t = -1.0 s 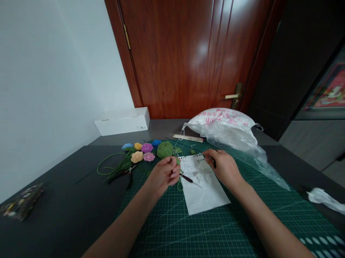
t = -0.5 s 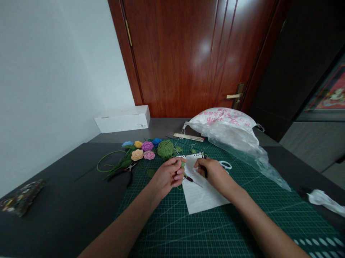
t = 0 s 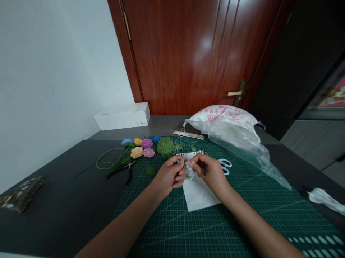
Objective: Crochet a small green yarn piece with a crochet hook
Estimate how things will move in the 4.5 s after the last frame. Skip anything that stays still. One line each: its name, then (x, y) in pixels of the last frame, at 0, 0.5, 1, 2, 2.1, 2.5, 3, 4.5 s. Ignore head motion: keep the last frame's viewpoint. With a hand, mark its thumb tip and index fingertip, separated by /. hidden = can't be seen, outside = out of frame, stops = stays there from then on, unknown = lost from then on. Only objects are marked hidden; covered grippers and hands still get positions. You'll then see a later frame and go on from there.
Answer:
small green crochet piece: (184, 165) (186, 164) (180, 161) (180, 160) (180, 160) (182, 160) (180, 160) (183, 161)
slim black tweezers: (204, 167) (203, 166) (201, 154) (205, 163) (204, 163) (203, 165) (205, 162) (203, 163)
tuft of white stuffing: (190, 168) (191, 166) (186, 163) (184, 163) (185, 163) (186, 162) (184, 161) (187, 164)
left hand: (189, 160)/(185, 162) (195, 168)/(189, 164) (186, 163)/(184, 159) (185, 159)/(183, 158) (186, 159)/(183, 158) (189, 163)/(186, 162) (185, 163)/(183, 160) (188, 165)/(187, 161)
right hand: (190, 164)/(190, 166) (192, 164)/(193, 166) (204, 153)/(195, 150) (191, 161)/(193, 166) (191, 161)/(193, 166) (191, 163)/(192, 169) (193, 159)/(195, 164) (191, 161)/(193, 168)

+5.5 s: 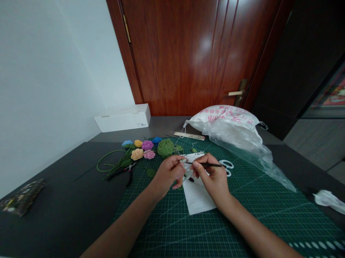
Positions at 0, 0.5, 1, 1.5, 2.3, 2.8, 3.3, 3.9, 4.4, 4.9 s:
slim black tweezers: (206, 164) (201, 172) (203, 168) (208, 165) (202, 169) (208, 164) stops
right hand: (194, 162)/(195, 169) (189, 168)/(189, 175) (191, 166)/(192, 173) (194, 162)/(194, 169) (190, 166)/(191, 174) (195, 162)/(196, 170) (194, 162)/(194, 171) (194, 161)/(194, 169) (198, 161)/(198, 168) (195, 161)/(195, 169)

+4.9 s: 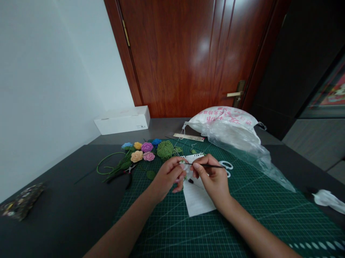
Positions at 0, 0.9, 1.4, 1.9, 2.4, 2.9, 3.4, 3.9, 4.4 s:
slim black tweezers: (208, 166) (200, 173) (204, 169) (201, 175) (207, 167) (207, 168) (196, 187) (203, 171) (204, 170)
right hand: (194, 163)/(194, 171) (190, 170)/(190, 174) (193, 166)/(193, 172) (191, 172)/(188, 176) (196, 164)/(196, 170) (195, 164)/(194, 171) (189, 179)/(181, 183) (193, 167)/(194, 172) (193, 167)/(193, 173)

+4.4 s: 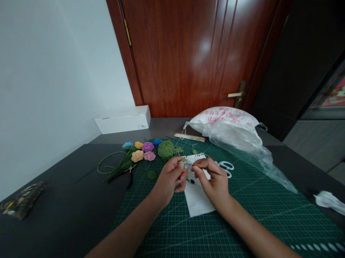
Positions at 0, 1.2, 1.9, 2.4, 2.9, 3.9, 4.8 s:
slim black tweezers: (206, 170) (208, 168) (204, 169) (203, 169) (210, 166) (210, 168) (202, 180)
left hand: (189, 161)/(187, 164) (187, 160)/(187, 164) (192, 164)/(191, 169) (193, 165)/(189, 169) (191, 163)/(189, 166) (189, 162)/(188, 168) (194, 167)/(190, 172)
right hand: (195, 167)/(195, 173) (196, 165)/(196, 169) (194, 166)/(193, 174) (192, 167)/(193, 174) (198, 163)/(198, 170) (198, 165)/(197, 170) (190, 174)/(189, 182)

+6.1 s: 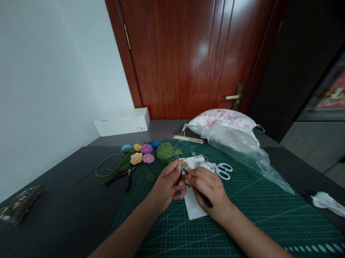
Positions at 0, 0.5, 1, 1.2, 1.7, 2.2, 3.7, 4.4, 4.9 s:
slim black tweezers: (199, 191) (203, 179) (208, 168) (208, 167) (205, 165) (207, 169) (205, 171) (208, 165) (208, 165)
left hand: (186, 164)/(186, 170) (185, 161)/(187, 169) (184, 162)/(186, 165) (185, 163)/(186, 169) (189, 166)/(186, 174) (182, 162)/(179, 167) (188, 168)/(184, 175) (186, 164)/(186, 167) (186, 165)/(185, 170)
right hand: (193, 184)/(183, 186) (191, 175)/(191, 180) (196, 163)/(199, 172) (196, 163)/(199, 172) (190, 165)/(194, 173) (195, 169)/(194, 172) (190, 169)/(194, 178) (197, 163)/(201, 168) (197, 163)/(201, 168)

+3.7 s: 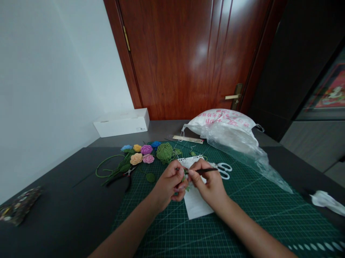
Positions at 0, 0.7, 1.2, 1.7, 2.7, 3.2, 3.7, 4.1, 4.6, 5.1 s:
slim black tweezers: (204, 171) (207, 164) (207, 165) (207, 165) (206, 167) (207, 166) (206, 164) (202, 170) (198, 172) (202, 170)
left hand: (187, 168)/(183, 175) (185, 164)/(185, 167) (185, 165)/(184, 170) (185, 165)/(184, 171) (185, 163)/(186, 168) (184, 163)/(185, 169) (185, 163)/(185, 171) (186, 164)/(184, 173) (183, 161)/(182, 167) (189, 166)/(190, 166)
right hand: (189, 169)/(192, 178) (196, 163)/(199, 168) (196, 163)/(199, 168) (195, 164)/(199, 171) (194, 167)/(195, 174) (194, 164)/(198, 172) (195, 163)/(199, 171) (190, 170)/(191, 179) (183, 174)/(182, 163) (190, 166)/(189, 164)

